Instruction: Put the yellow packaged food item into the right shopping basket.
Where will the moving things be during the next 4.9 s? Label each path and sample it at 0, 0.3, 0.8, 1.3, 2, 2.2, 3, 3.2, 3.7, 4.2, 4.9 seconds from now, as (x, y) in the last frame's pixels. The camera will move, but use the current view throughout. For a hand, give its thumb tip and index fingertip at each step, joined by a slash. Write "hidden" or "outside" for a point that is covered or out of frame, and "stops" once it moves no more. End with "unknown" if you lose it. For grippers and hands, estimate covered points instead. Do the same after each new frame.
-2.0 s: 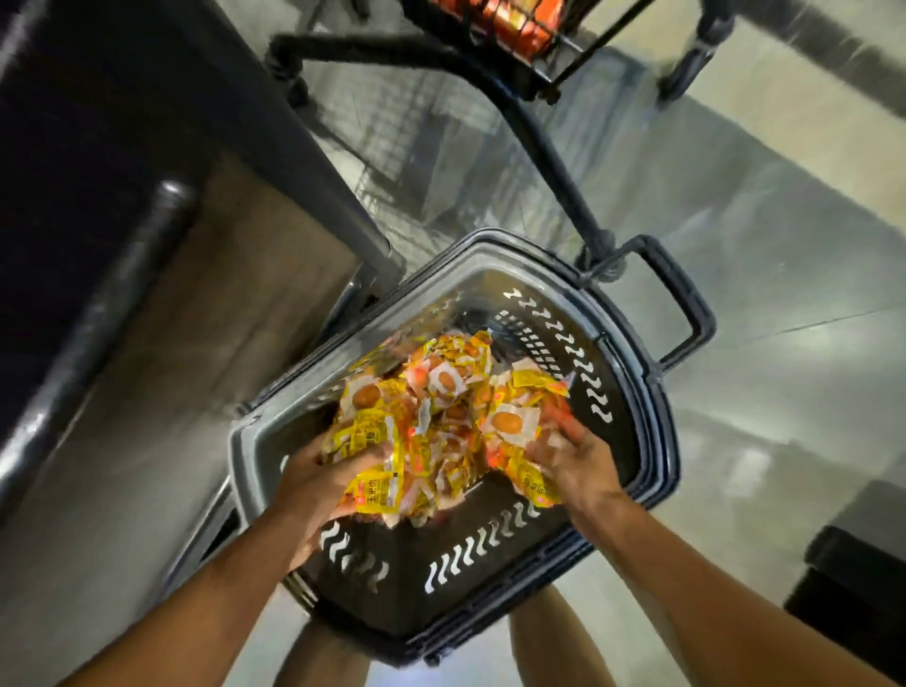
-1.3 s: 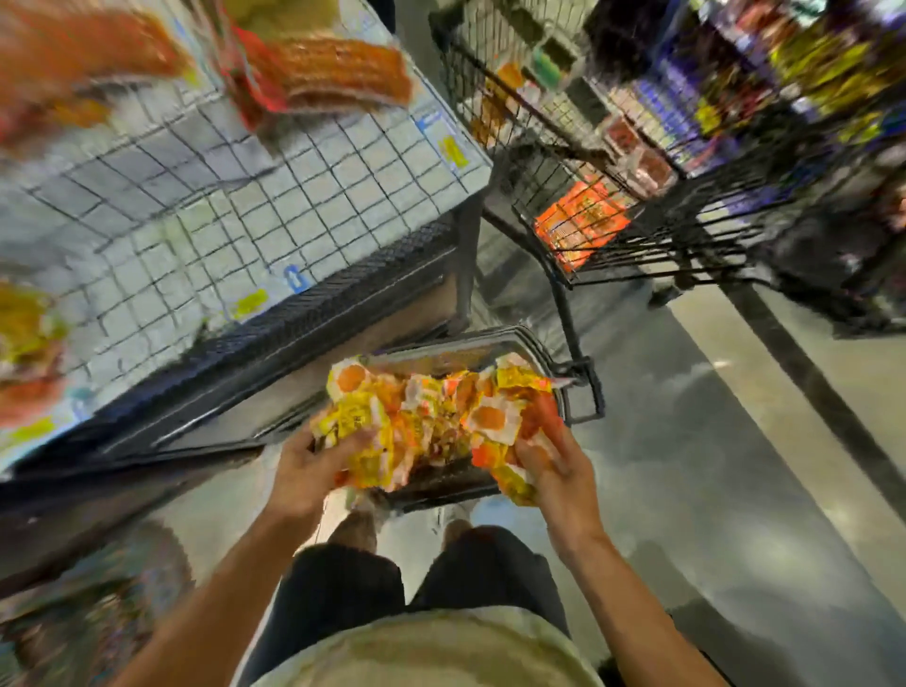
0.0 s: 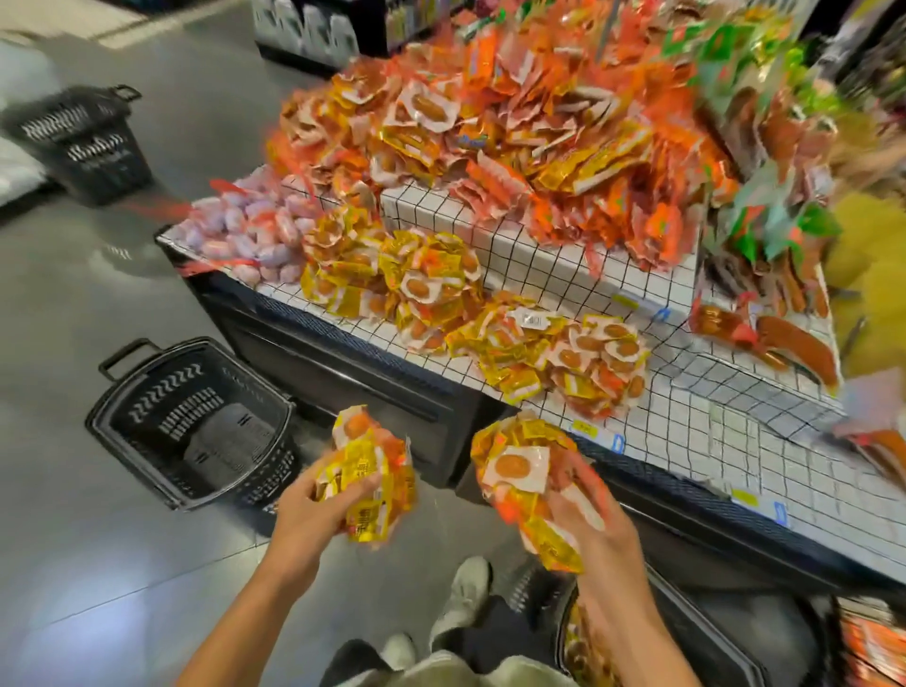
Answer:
yellow snack packet bundle: (365, 477) (422, 410) (547, 281) (508, 301) (515, 301) stops
yellow snack packet bundle: (528, 486) (555, 445) (614, 378) (600, 369) (597, 379) (594, 377) (595, 369) stops
left hand: (374, 486)/(360, 460) (440, 410)/(428, 387) (576, 266)/(545, 245) (521, 292)/(515, 262) (599, 337)/(616, 305) (594, 335)/(608, 305) (597, 332)/(607, 301) (591, 337)/(604, 306) (506, 398)/(530, 363) (491, 533)/(506, 494) outside
right hand: (548, 500)/(565, 457) (586, 425)/(603, 392) (673, 340)/(684, 316) (642, 325)/(656, 304) (644, 334)/(672, 313) (640, 335)/(670, 323) (650, 352)/(679, 325) (642, 363)/(672, 334) (559, 445)/(584, 413) (618, 642)/(641, 606) outside

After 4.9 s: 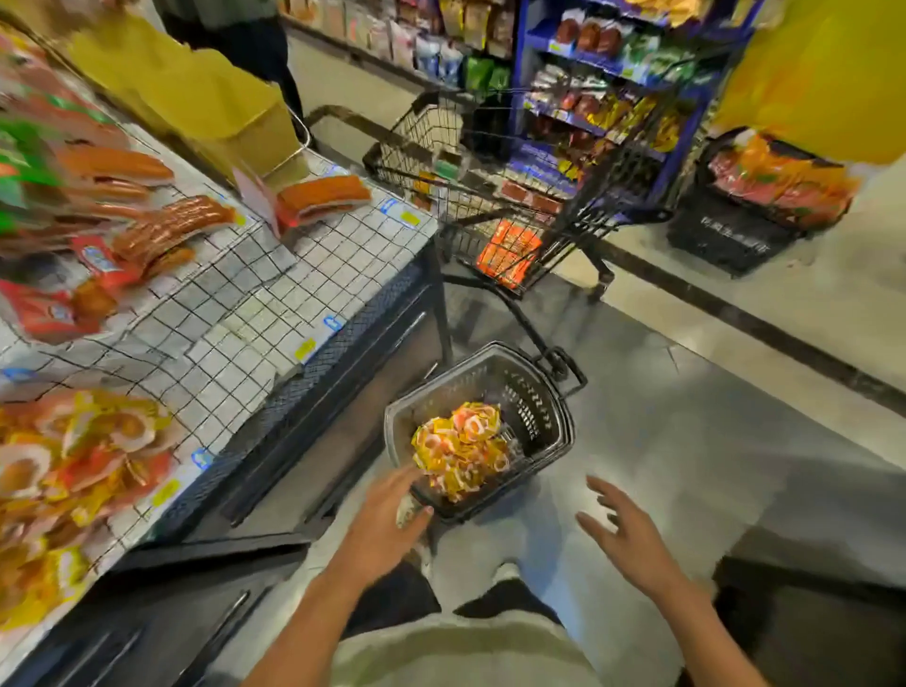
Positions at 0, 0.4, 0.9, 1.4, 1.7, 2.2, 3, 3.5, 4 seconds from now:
yellow snack packet bundle: hidden hidden (458, 466) (458, 466) (458, 470) (471, 447) (470, 423) (444, 409) (449, 422)
left hand: (428, 510)/(426, 470) (406, 439)/(408, 414) (420, 431)/(424, 414) (446, 450)/(446, 438) (450, 451)/(452, 444) (453, 454)/(452, 447) (467, 417)/(472, 419) (448, 407)/(443, 402) (455, 422)/(450, 415)
right hand: (577, 519)/(586, 480) (539, 470)/(556, 444) (487, 445)/(497, 431) (470, 456)/(490, 451) (470, 468)/(485, 454) (484, 454)/(481, 453) (480, 453)/(469, 432) (491, 440)/(487, 432) (476, 464)/(496, 435)

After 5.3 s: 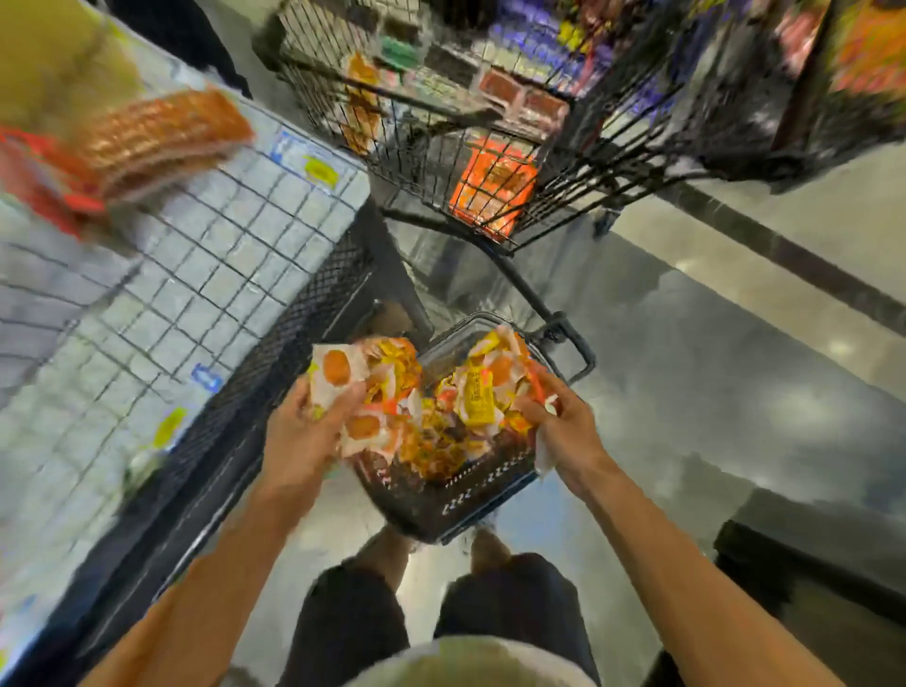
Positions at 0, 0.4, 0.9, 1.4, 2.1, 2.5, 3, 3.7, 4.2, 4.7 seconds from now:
yellow snack packet bundle: (362, 394) (190, 518) outside outside outside outside outside outside outside outside
yellow snack packet bundle: (493, 385) (437, 405) outside outside outside outside stops
left hand: (366, 386)/(354, 370) (110, 542)/(138, 482) outside outside outside unknown
right hand: (515, 399)/(522, 365) (474, 439)/(481, 374) outside outside outside outside outside outside outside outside

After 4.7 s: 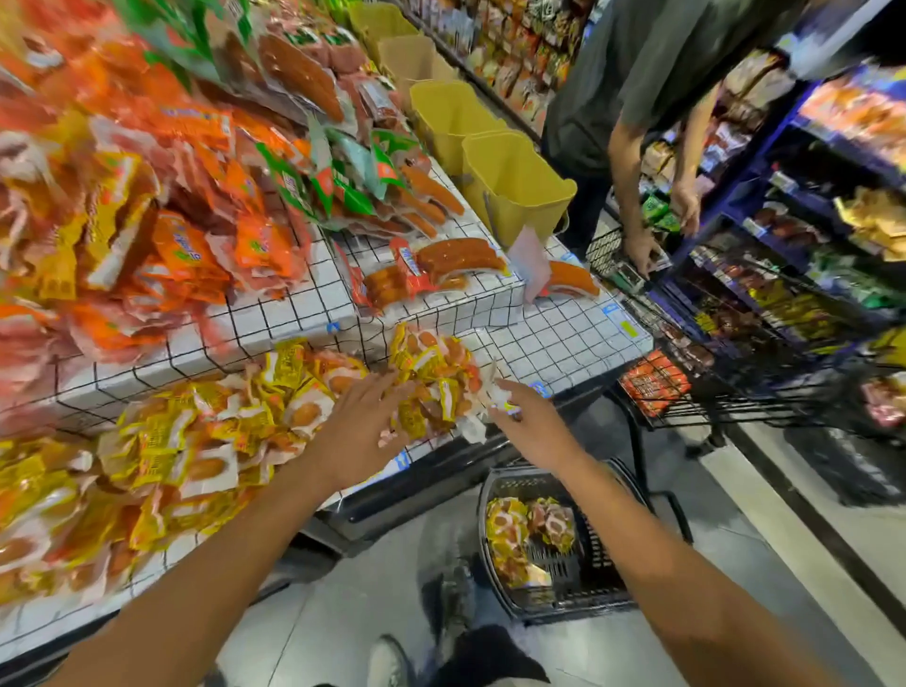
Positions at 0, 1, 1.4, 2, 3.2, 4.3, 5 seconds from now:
yellow snack packet bundle: (507, 521) (507, 521) (507, 521) (507, 521) (509, 518) (506, 525) (554, 512)
yellow snack packet bundle: (552, 523) (552, 523) (552, 523) (552, 523) (566, 534) (547, 553) (619, 529)
left hand: (408, 433)/(410, 381) (614, 572)/(614, 532) (582, 543)/(583, 516) (529, 529)/(526, 517) (514, 529)/(511, 503) (518, 531)/(504, 515) (567, 504)/(555, 496)
right hand: (490, 410)/(497, 381) (745, 639)/(737, 602) (724, 632)/(725, 613) (593, 565)/(593, 551) (574, 531)/(573, 521) (550, 550)/(554, 552) (626, 527)/(630, 519)

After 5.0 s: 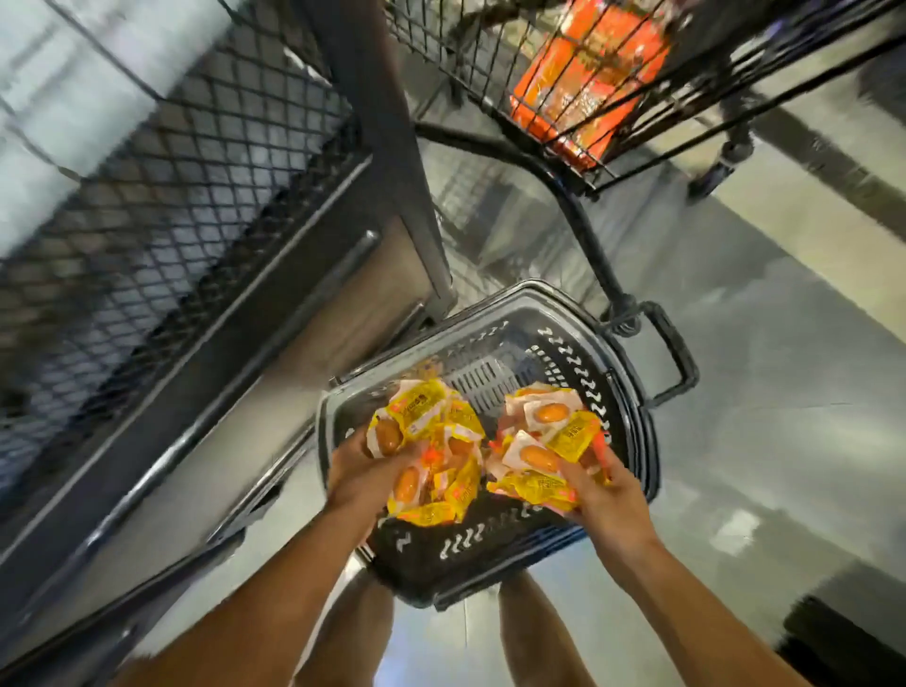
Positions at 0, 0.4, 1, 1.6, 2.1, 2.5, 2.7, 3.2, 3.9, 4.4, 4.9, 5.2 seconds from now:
yellow snack packet bundle: (425, 450) (327, 557) hidden hidden hidden outside outside outside outside stops
yellow snack packet bundle: (546, 446) (696, 624) hidden outside outside outside outside outside stops
left hand: (426, 449)/(408, 434) outside/(244, 614) unknown
right hand: (547, 464)/(560, 431) outside/(771, 577) unknown

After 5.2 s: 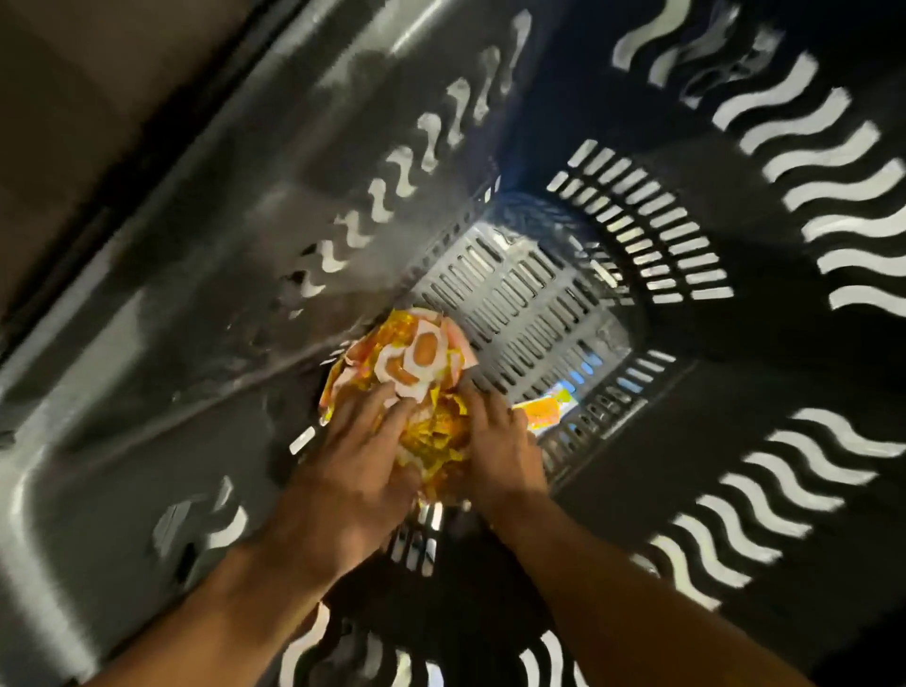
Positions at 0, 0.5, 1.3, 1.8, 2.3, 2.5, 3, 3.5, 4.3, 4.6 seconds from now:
yellow snack packet bundle: (399, 368) (400, 379) (429, 400) (444, 423) (432, 459) (372, 549) hidden hidden hidden hidden
yellow snack packet bundle: (450, 442) (510, 430) (539, 348) (537, 376) (726, 387) hidden hidden hidden hidden hidden
left hand: (416, 448)/(413, 389) (404, 446)/(398, 393) (455, 405)/(376, 372) (442, 425)/(414, 389) (429, 534)/(340, 458) unknown
right hand: (440, 475)/(467, 384) (523, 427)/(543, 413) (518, 352)/(551, 324) (543, 391)/(547, 355) (762, 386)/(763, 312) unknown

